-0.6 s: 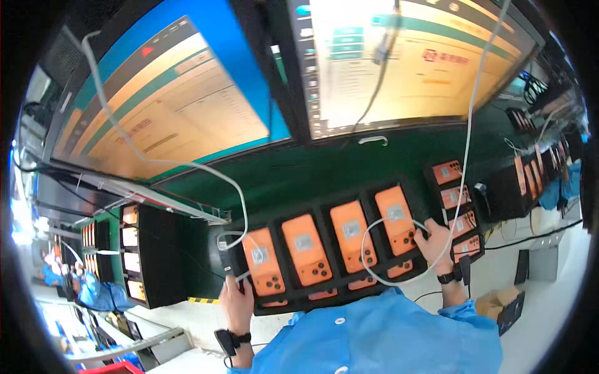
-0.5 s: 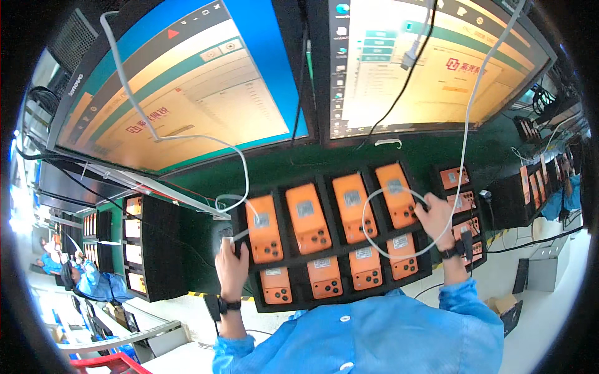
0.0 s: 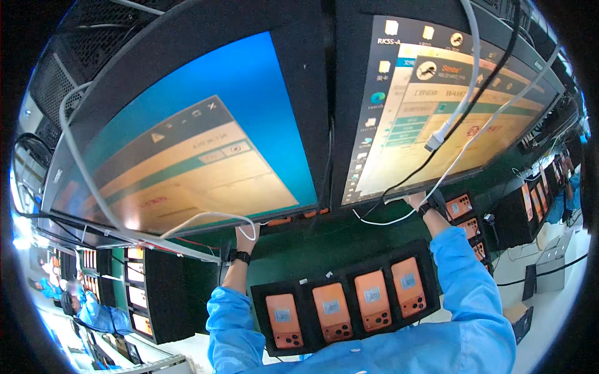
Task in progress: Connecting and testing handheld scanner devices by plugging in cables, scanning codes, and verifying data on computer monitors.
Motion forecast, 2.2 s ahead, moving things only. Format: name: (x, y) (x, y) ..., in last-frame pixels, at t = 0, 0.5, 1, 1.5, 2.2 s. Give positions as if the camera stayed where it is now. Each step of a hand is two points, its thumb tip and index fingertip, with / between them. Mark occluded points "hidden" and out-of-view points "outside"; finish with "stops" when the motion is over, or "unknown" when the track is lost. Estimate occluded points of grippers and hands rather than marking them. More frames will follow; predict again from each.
black tray of four orange phones: (323, 212) (339, 204) (357, 194) stops
black and blue handheld scanner: hidden hidden hidden (238, 324) (264, 333)
left hand: (259, 223)/(252, 227) (244, 292)/(240, 290) (270, 296)/(268, 296) (240, 328)/(240, 324) (271, 339)/(267, 334)
right hand: (396, 185)/(401, 174) (428, 237)/(432, 240) (426, 256)/(425, 252) (455, 284)/(440, 285) (443, 288)/(434, 286)

